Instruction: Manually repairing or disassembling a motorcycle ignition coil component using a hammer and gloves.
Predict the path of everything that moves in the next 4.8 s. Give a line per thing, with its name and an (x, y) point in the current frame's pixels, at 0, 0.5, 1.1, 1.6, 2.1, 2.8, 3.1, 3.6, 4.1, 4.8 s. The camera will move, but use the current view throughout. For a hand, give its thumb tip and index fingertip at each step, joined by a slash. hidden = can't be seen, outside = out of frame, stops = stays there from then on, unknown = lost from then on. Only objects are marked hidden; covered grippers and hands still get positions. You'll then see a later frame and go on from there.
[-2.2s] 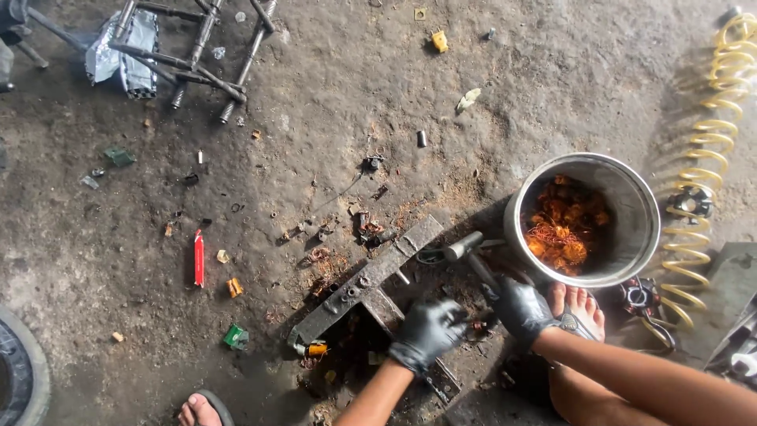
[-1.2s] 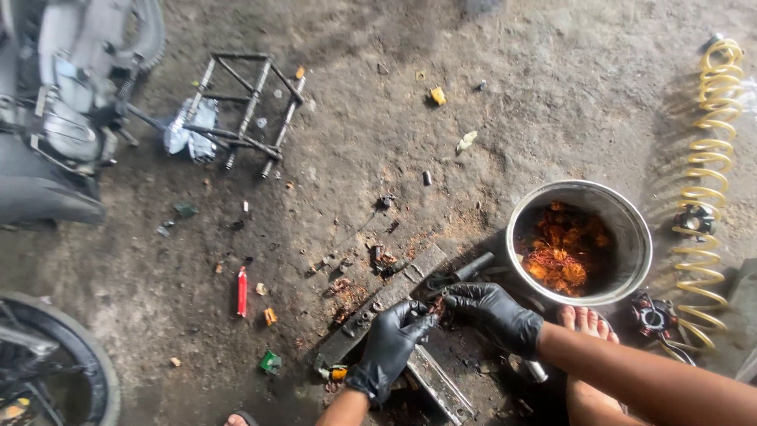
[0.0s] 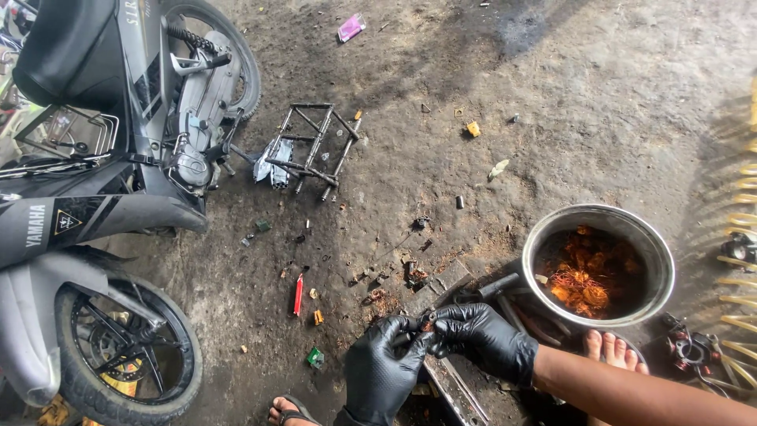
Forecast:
metal hammer: (510, 311) (510, 311) (510, 311) (503, 304) (475, 305) (429, 299) (405, 307) (375, 293) (380, 296) (408, 278)
small copper-wound ignition coil: (427, 323) (417, 315) (402, 287) (404, 283) (401, 283) (384, 284) (387, 281) hidden hidden (395, 292)
left hand: (427, 338)/(415, 325) (422, 327)/(409, 307) (402, 295)/(391, 279) (378, 272)/(385, 267) (392, 272)/(387, 263) (381, 283)/(377, 272) (381, 282)/(379, 271) (383, 281)/(379, 273) (386, 281)/(385, 274) (391, 283)/(389, 277)
right hand: (440, 326)/(430, 327) (433, 307)/(427, 314) (541, 324)/(572, 313) (524, 314)/(525, 309) (502, 320)/(504, 314) (465, 310)/(465, 295) (450, 319)/(443, 298) (408, 305)/(415, 297) (408, 304)/(413, 297) (426, 297)/(427, 288)

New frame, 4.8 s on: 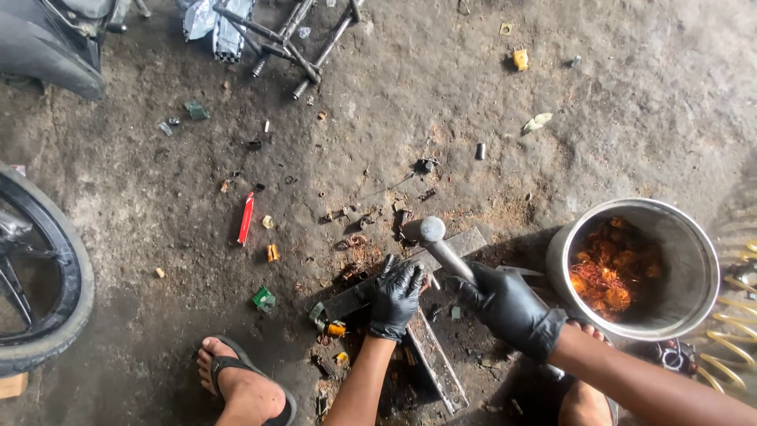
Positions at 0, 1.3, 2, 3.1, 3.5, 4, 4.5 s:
metal hammer: (457, 265) (489, 317) (490, 326) (490, 326) (493, 314) (489, 296) (448, 281)
small copper-wound ignition coil: (425, 282) hidden (450, 286) (428, 272) (434, 270) hidden hidden
left hand: (420, 272)/(419, 266) (439, 310)/(440, 314) (453, 298)/(449, 286) (425, 271)/(425, 260) (430, 271)/(433, 260) (426, 270)/(429, 262) (425, 274)/(428, 270)
right hand: (459, 289)/(459, 281) (493, 338)/(498, 337) (463, 303)/(453, 280) (495, 338)/(496, 339) (495, 336)/(503, 342) (487, 316)/(488, 302) (448, 305)/(453, 290)

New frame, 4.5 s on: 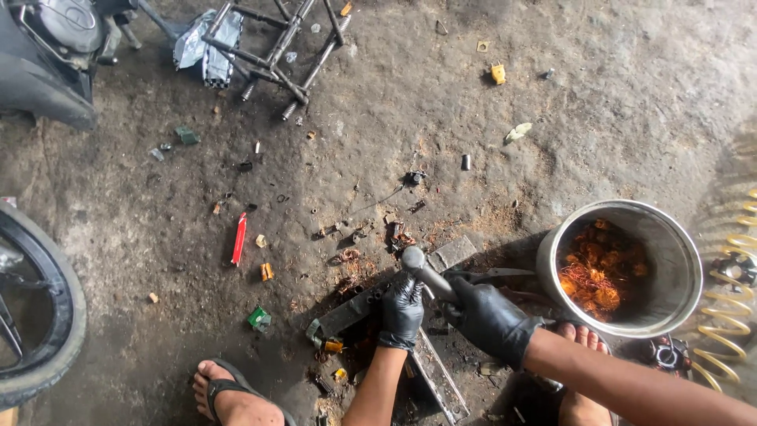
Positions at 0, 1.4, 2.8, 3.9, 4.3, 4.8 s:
metal hammer: (439, 285) (445, 293) (466, 312) (473, 307) (468, 300) (451, 283)
left hand: (417, 280)/(420, 276) (417, 278)/(419, 274) (401, 267)/(409, 260) (420, 270)/(424, 262) stops
right hand: (441, 309)/(445, 294) (446, 307)/(451, 308) (463, 323)/(469, 332) (468, 319)/(481, 338) (464, 314)/(474, 315) (449, 302)/(453, 294)

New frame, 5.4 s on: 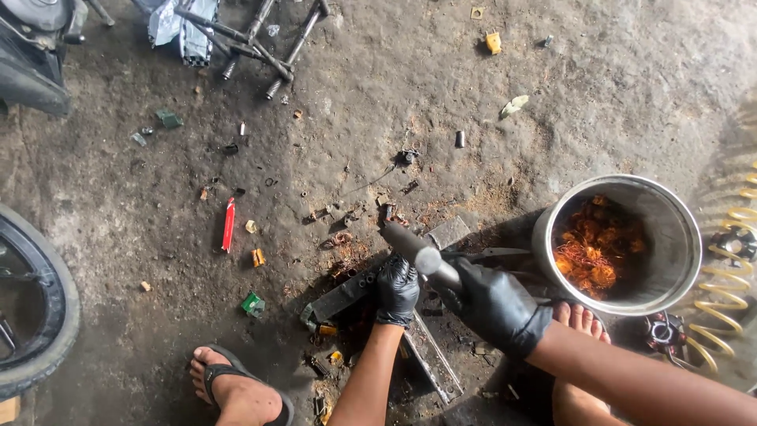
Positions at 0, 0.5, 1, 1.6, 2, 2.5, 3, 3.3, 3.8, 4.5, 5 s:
metal hammer: (446, 275) (438, 273) (446, 263) (467, 279) (476, 296) (464, 295) (471, 323) (473, 325) (485, 328) stops
small copper-wound ignition coil: hidden hidden hidden (412, 258) (411, 258) (409, 261) (411, 262) (413, 265) (452, 260) (447, 264) (460, 261)
left hand: (412, 262)/(413, 253) (409, 266)/(410, 257) (409, 257)/(410, 251) (398, 258)/(403, 248) (395, 255)/(401, 246) (391, 257)/(399, 247) (404, 257)/(398, 249) (414, 271)/(404, 258) (436, 262)/(438, 266) (421, 266)/(426, 265) (430, 253)/(437, 239)
right hand: (438, 286)/(439, 259) (439, 287)/(448, 278) (444, 278)/(449, 271) (464, 295)/(469, 286) (479, 331)/(479, 303) (459, 311)/(461, 310) (487, 330)/(487, 335) (480, 332)/(483, 327) (458, 275)/(451, 263) (464, 277)/(449, 264) (464, 273)/(455, 265)

